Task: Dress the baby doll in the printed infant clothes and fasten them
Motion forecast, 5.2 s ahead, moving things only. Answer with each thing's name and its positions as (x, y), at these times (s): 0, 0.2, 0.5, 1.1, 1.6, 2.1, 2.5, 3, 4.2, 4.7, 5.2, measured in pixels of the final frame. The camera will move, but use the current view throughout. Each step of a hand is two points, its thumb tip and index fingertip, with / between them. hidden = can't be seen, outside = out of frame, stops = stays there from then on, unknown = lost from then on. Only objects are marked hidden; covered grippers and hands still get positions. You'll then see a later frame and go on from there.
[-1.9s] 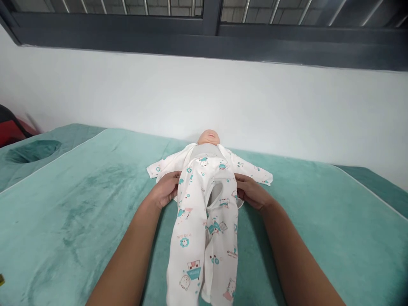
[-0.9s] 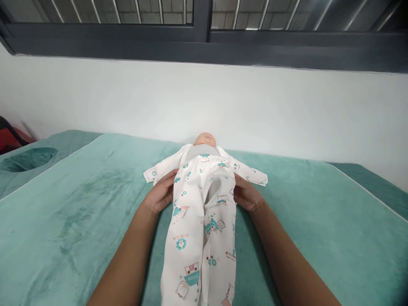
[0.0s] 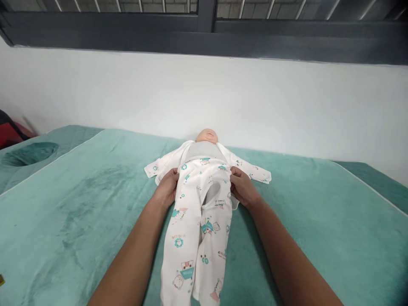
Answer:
white printed baby pants: (200, 221) (199, 221) (198, 222) (201, 221) (203, 220) (199, 213) stops
right hand: (225, 179)/(233, 179) (224, 178)/(233, 178) (223, 177)/(229, 176) (225, 171)/(232, 171) (224, 164)/(224, 164) (206, 149)/(210, 152) (214, 153)/(216, 150) (225, 168)/(224, 170) (224, 167)/(224, 164) (224, 170)/(230, 179) (226, 175)/(223, 171)

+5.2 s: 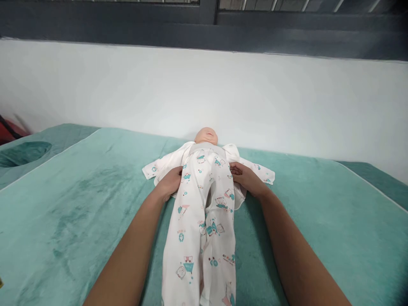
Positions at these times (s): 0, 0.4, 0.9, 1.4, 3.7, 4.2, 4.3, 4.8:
right hand: (229, 176)/(226, 172) (228, 174)/(229, 175) (228, 183)/(222, 183) (229, 183)/(221, 186) (228, 183)/(220, 184) (225, 178)/(222, 179) (224, 178)/(221, 179) (225, 171)/(221, 173)

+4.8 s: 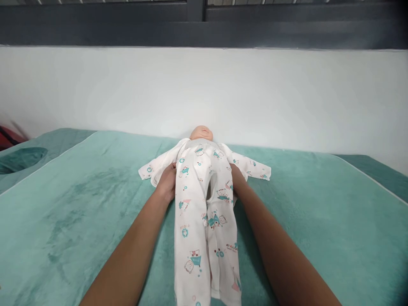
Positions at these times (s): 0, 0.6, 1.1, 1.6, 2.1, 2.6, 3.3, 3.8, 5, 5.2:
white printed baby pants: (205, 212) (204, 213) (204, 211) (203, 211) (202, 209) (205, 204) (201, 214) (202, 206) (200, 211) (202, 214)
left hand: (188, 168)/(189, 165) (180, 158)/(183, 154) (186, 151)/(188, 151) (185, 150)/(183, 153) (182, 146)/(183, 146) (185, 147)/(185, 149) (173, 180)/(176, 177) (194, 281)/(193, 254) (209, 304)/(211, 293) outside
right hand: (220, 169)/(217, 172) (225, 162)/(221, 160) (221, 157)/(218, 156) (217, 152)/(219, 154) (212, 152)/(213, 153) (213, 144)/(216, 146) (216, 199)/(209, 192) (232, 271)/(226, 257) (240, 301)/(236, 294) outside

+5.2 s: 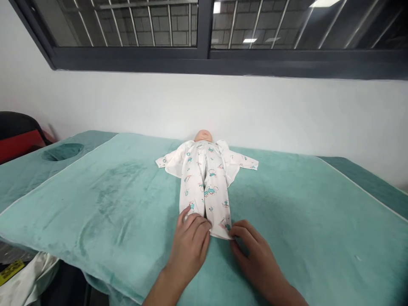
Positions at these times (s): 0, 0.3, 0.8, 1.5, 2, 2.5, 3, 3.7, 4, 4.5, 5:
left hand: (207, 231)/(215, 231) (203, 196)/(206, 194) (204, 166)/(202, 162) (202, 169)/(211, 162) (204, 166)/(210, 161) (203, 167)/(208, 167) (193, 158)/(191, 155) (190, 159)/(190, 156) (182, 166)/(185, 163) (192, 182)/(197, 174) (189, 179)/(193, 178)
right hand: (234, 239)/(228, 239) (232, 226)/(231, 229) (212, 173)/(211, 160) (214, 166)/(218, 155) (221, 151)/(217, 150) (220, 150)/(220, 150) (201, 143)/(199, 145) (192, 143)/(194, 143) (213, 152)/(211, 148) (222, 187)/(215, 186) (221, 185)/(216, 186)

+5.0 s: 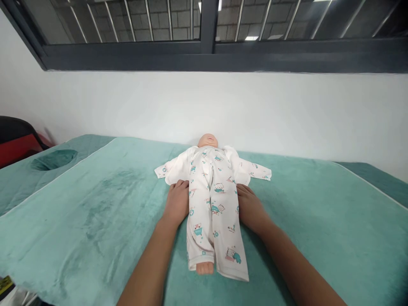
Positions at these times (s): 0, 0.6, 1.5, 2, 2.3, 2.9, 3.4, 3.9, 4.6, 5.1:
white printed baby shirt: (234, 164) (234, 164) (229, 169) (214, 169) (214, 169) (213, 171) (211, 174) stops
left hand: (192, 193)/(197, 192) (185, 200)/(187, 208) (173, 185)/(170, 179) (171, 184)/(171, 181) (192, 173)/(198, 173) (197, 154)/(200, 153) (206, 150)/(207, 152) (207, 143)/(207, 145) (208, 148)/(209, 148) (211, 146)/(211, 151)
right hand: (230, 201)/(224, 202) (239, 206)/(229, 209) (248, 175)/(250, 180) (219, 194)/(221, 199) (231, 182)/(233, 190) (235, 174)/(237, 191) (218, 153)/(221, 157) (218, 145)/(217, 150) (213, 146)/(211, 149) (211, 150)/(209, 152)

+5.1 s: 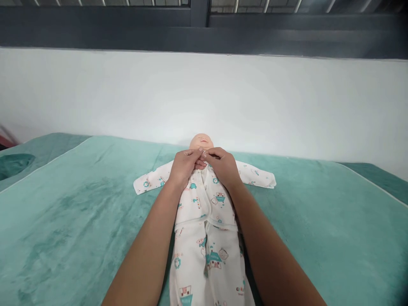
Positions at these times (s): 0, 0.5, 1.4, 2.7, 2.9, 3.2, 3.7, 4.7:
left hand: (206, 150)/(206, 156) (204, 154)/(204, 155) (203, 156)/(202, 152) (199, 157)/(202, 152) (199, 156)/(203, 152) (203, 158)/(203, 151) stops
right hand: (206, 155)/(203, 157) (205, 161)/(198, 161) (210, 163)/(208, 157) stops

